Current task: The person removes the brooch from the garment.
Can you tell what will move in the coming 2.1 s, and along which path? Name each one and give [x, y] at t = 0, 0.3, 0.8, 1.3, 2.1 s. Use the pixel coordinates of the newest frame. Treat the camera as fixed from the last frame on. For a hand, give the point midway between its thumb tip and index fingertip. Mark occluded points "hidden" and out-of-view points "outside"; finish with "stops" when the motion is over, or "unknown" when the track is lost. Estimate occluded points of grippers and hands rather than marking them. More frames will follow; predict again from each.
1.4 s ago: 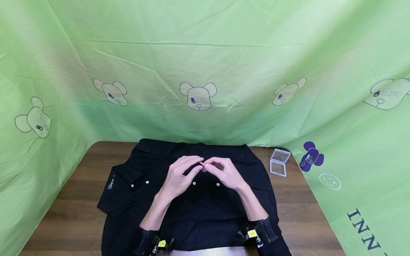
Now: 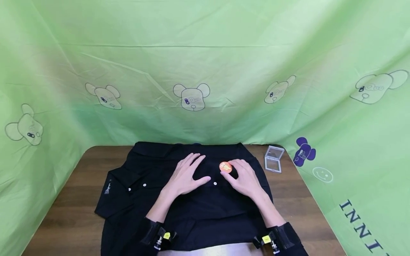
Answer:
round orange brooch: [226, 167] [242, 169] [263, 171] [276, 166] [274, 164]
left hand: [211, 168] [228, 170] [250, 175] [259, 178] [258, 176]
right hand: [228, 170] [245, 172] [267, 173] [281, 168] [280, 166]

